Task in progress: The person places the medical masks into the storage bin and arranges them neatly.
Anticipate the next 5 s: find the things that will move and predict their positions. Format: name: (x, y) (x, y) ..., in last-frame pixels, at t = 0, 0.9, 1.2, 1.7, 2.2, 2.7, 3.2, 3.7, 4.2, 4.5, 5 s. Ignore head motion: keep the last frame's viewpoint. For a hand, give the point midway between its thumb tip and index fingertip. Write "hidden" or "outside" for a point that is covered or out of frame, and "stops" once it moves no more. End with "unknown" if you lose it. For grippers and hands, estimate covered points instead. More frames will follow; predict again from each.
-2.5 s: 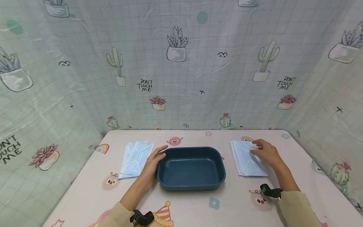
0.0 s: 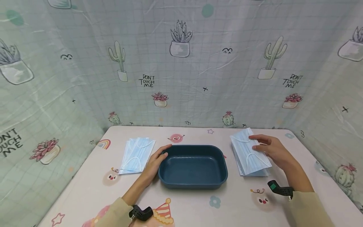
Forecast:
light blue medical mask: (251, 151) (229, 144) (217, 148) (202, 157) (194, 162) (192, 165) (190, 167) (191, 169) stops
right hand: (250, 143) (227, 136) (214, 140) (198, 147) (194, 153) (193, 156) (193, 158) (194, 160) stops

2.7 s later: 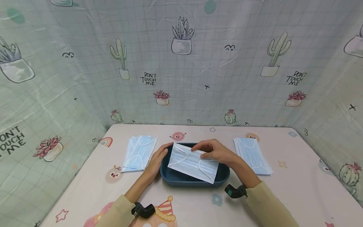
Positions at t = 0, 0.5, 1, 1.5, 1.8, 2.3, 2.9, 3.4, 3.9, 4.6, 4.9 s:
right hand: (195, 154) (194, 156) (195, 158) (198, 158) (197, 158) (196, 159) (193, 158) (195, 152) (210, 142) (246, 138) (252, 140)

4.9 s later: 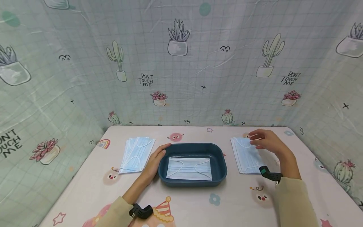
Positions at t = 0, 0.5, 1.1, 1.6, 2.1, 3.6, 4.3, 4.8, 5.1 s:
light blue medical mask: (250, 155) (250, 155) (250, 155) (249, 154) (249, 153) (249, 140) (244, 131) (240, 128) (236, 126)
right hand: (248, 138) (252, 145) (253, 147) (252, 148) (254, 148) (250, 136) (247, 126) (243, 124) (238, 122)

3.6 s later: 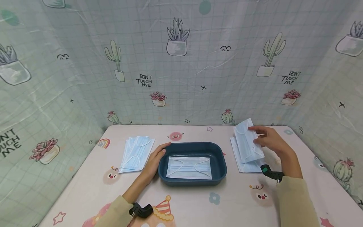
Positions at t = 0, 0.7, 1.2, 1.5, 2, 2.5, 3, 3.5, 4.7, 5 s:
light blue medical mask: (249, 141) (244, 132) (241, 129) (236, 127) (224, 125) (209, 132) (196, 146) (190, 159) (190, 168) (190, 167)
right hand: (250, 135) (247, 126) (243, 123) (238, 122) (227, 122) (211, 129) (196, 141) (189, 154) (188, 164) (189, 163)

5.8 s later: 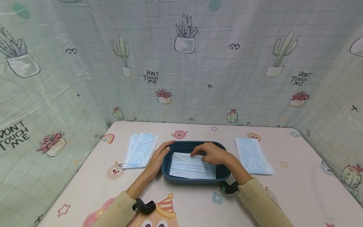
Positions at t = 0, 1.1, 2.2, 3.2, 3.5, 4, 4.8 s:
right hand: (197, 158) (197, 157) (215, 139) (257, 143) (262, 146) (260, 151) (258, 156)

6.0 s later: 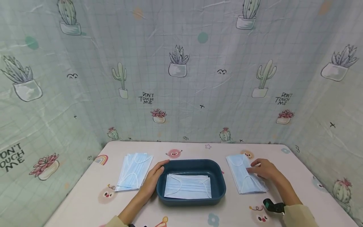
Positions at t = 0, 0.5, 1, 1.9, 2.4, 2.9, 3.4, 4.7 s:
light blue medical mask: (246, 173) (246, 174) (247, 174) (247, 173) (247, 173) (247, 173) (247, 171) (244, 157)
right hand: (250, 169) (253, 167) (250, 170) (250, 171) (253, 169) (249, 169) (251, 168) (248, 154)

